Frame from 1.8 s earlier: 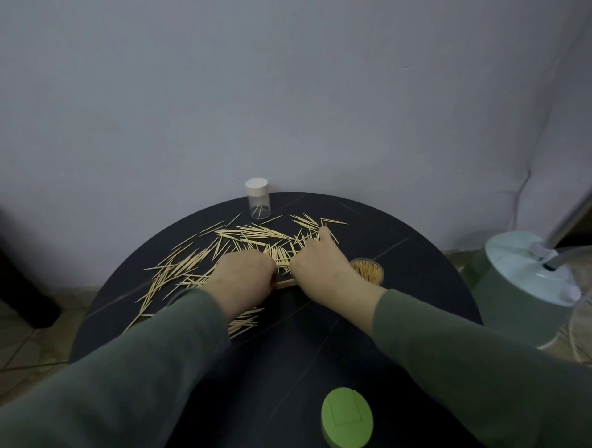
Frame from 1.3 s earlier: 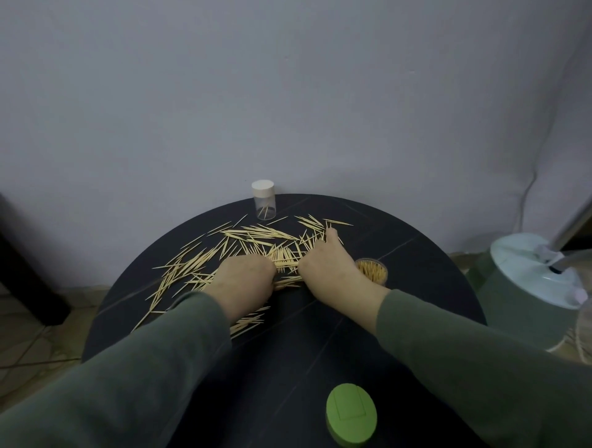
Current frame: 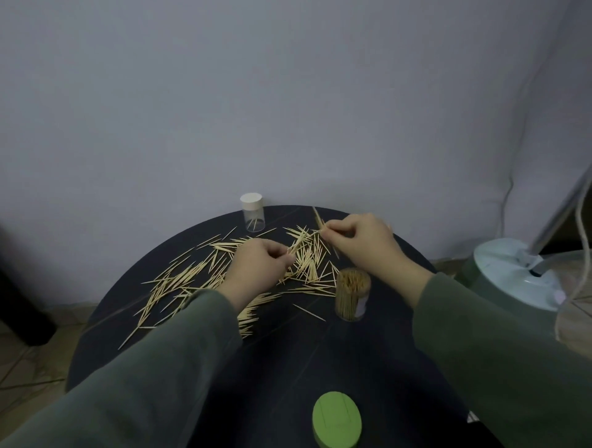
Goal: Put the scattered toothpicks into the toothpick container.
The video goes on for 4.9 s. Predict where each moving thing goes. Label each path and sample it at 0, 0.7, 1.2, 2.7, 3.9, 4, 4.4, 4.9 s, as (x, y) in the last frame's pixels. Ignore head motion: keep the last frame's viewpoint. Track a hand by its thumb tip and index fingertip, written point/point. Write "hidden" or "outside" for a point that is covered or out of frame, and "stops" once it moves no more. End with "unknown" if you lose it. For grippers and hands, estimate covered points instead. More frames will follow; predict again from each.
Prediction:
small bunch of toothpicks: (290, 254) (339, 236) (340, 240) (348, 273) hidden hidden hidden hidden
small bunch of toothpicks: (325, 230) (357, 236) (357, 248) (354, 276) hidden hidden hidden hidden
left hand: (294, 252)/(294, 253) (340, 240)/(339, 233) (339, 249)/(342, 241) (352, 262)/(356, 246) (351, 296)/(358, 276) (349, 290)/(353, 267) (358, 294)/(355, 255) (359, 300)/(358, 279)
right hand: (319, 226)/(317, 227) (355, 239)/(350, 230) (356, 253)/(352, 251) (353, 274)/(348, 267) (350, 302)/(344, 282) stops

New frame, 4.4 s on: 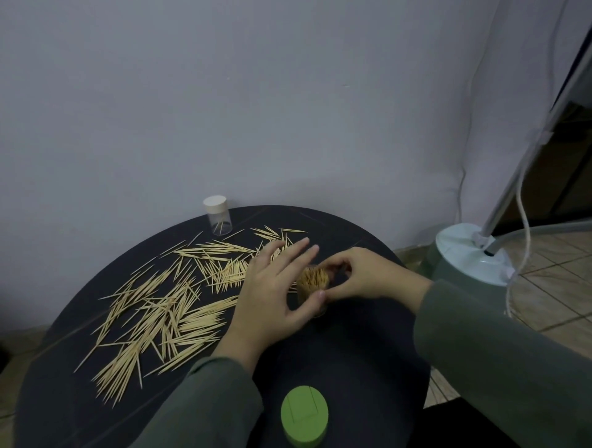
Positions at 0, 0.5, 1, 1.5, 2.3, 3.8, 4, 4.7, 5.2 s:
small bunch of toothpicks: hidden hidden hidden hidden hidden (260, 283) (257, 281) (266, 240) (290, 265)
small bunch of toothpicks: hidden hidden hidden hidden hidden hidden (287, 274) (296, 238) (304, 261)
left hand: (321, 288)/(316, 251) (323, 294)/(322, 273) (284, 273)/(292, 268) (265, 298)/(267, 300) (257, 281)/(251, 260) (253, 281)/(252, 279) (249, 283)/(250, 275) (267, 245)/(274, 241) (288, 265)/(295, 261)
right hand: (316, 293)/(310, 271) (317, 294)/(309, 275) (357, 283)/(355, 272) (324, 278)/(323, 276) (280, 274)/(281, 255) (290, 274)/(281, 269) (289, 274)/(286, 269) (291, 235)/(286, 238) (302, 260)/(296, 261)

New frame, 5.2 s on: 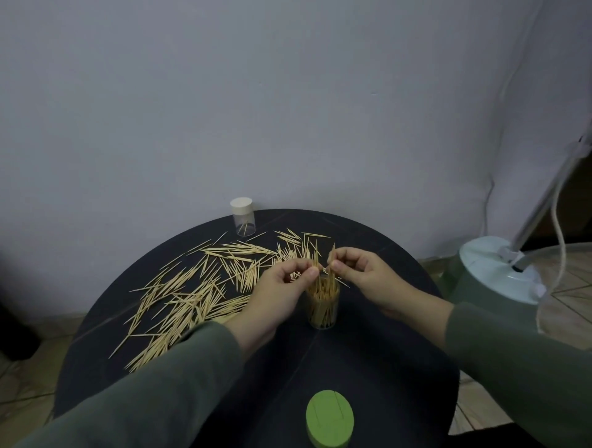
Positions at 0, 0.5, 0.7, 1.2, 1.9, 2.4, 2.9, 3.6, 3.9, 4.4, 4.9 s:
small bunch of toothpicks: (316, 269) (321, 281) (321, 282) hidden hidden hidden hidden hidden hidden hidden hidden
small bunch of toothpicks: (331, 266) (327, 281) (328, 283) hidden hidden hidden hidden hidden hidden hidden hidden
left hand: (315, 269)/(322, 266) (319, 276)/(324, 271) (320, 282)/(320, 275) (337, 295)/(340, 256) (323, 295)/(331, 260) (326, 299)/(325, 291) (321, 298)/(324, 292) (291, 293)/(286, 266) (288, 284)/(280, 266) (286, 260)/(266, 270) (288, 264)/(279, 265)
right hand: (329, 265)/(323, 266) (326, 280)/(322, 277) (329, 285)/(324, 273) (326, 304)/(317, 276) (319, 307)/(313, 283) (321, 309)/(312, 285) (321, 311)/(311, 284) (325, 284)/(339, 259) (322, 274)/(332, 272) (290, 251)/(316, 254) (290, 259)/(308, 253)

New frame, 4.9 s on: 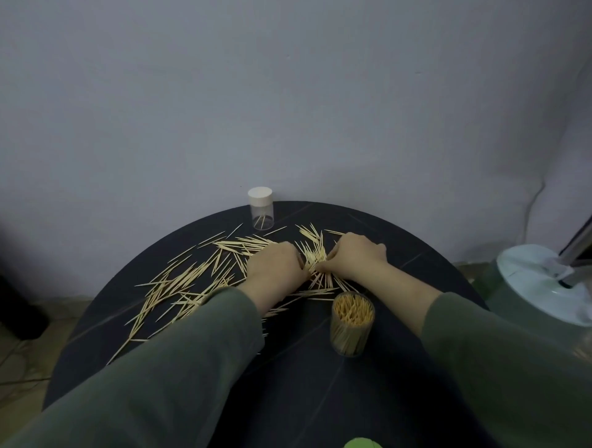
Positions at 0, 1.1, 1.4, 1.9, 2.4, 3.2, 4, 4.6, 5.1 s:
small bunch of toothpicks: (306, 269) (301, 277) (300, 278) (298, 269) (315, 250) (345, 295) (347, 302) (355, 309) hidden
small bunch of toothpicks: (317, 264) (322, 269) (324, 269) (330, 263) (343, 240) (356, 283) (354, 303) hidden hidden
left hand: (310, 266)/(299, 266) (291, 273)/(287, 269) (290, 268)/(287, 269) (300, 263)/(298, 266) (320, 247)/(324, 248) (348, 294)/(350, 288) (353, 292)/(361, 283) (357, 306)/(363, 279) (370, 334)/(380, 282)
right hand: (312, 259)/(331, 254) (323, 268)/(330, 266) (325, 264)/(332, 278) (331, 259)/(329, 258) (343, 243)/(337, 236) (356, 284)/(338, 280) (353, 308)/(341, 299) (351, 337)/(339, 308) (350, 330)/(339, 303)

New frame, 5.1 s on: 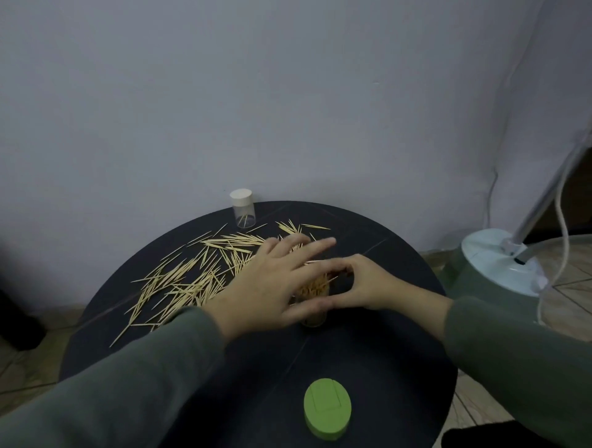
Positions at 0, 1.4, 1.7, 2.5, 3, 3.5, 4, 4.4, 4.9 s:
small bunch of toothpicks: hidden hidden hidden (289, 273) (288, 275) (290, 273) (287, 268) (284, 264) (285, 228)
small bunch of toothpicks: hidden hidden hidden hidden hidden hidden (306, 272) (308, 271) (321, 243)
left hand: (328, 297)/(337, 258) (313, 296)/(321, 267) (297, 261)/(307, 249) (284, 273)/(283, 259) (282, 270)/(277, 263) (283, 267)/(276, 267) (283, 266)/(280, 260) (281, 262)/(277, 260) (287, 236)/(294, 235)
right hand: (317, 300)/(308, 280) (314, 300)/(303, 275) (321, 288)/(304, 268) (306, 265)/(305, 252) (314, 265)/(317, 252) (313, 267)/(313, 255) (313, 271)/(317, 261) (313, 270)/(314, 259) (316, 236)/(309, 238)

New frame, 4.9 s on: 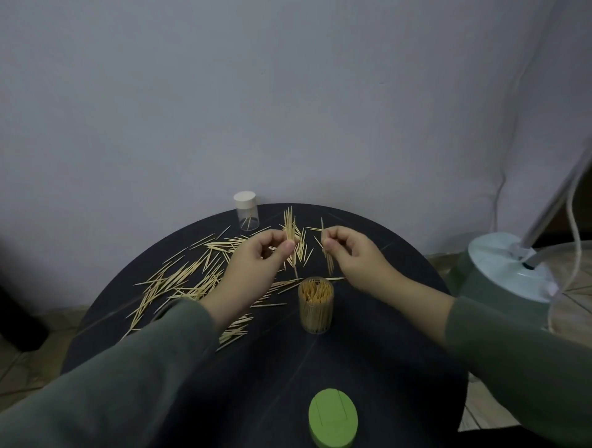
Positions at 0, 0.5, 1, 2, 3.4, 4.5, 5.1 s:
small bunch of toothpicks: (290, 233) (305, 255) (309, 280) hidden hidden hidden hidden
small bunch of toothpicks: (327, 248) (320, 261) (315, 278) hidden hidden hidden hidden
left hand: (291, 241)/(299, 240) (305, 266)/(313, 262) (311, 283)/(314, 268) (312, 312)/(324, 274) (279, 286)/(275, 270) (278, 277)/(277, 264) (281, 271)/(277, 268)
right hand: (322, 241)/(314, 243) (316, 256)/(309, 256) (312, 274)/(311, 271) (317, 311)/(309, 282) (317, 270)/(315, 270) (312, 255)/(277, 242) (306, 265)/(299, 260)

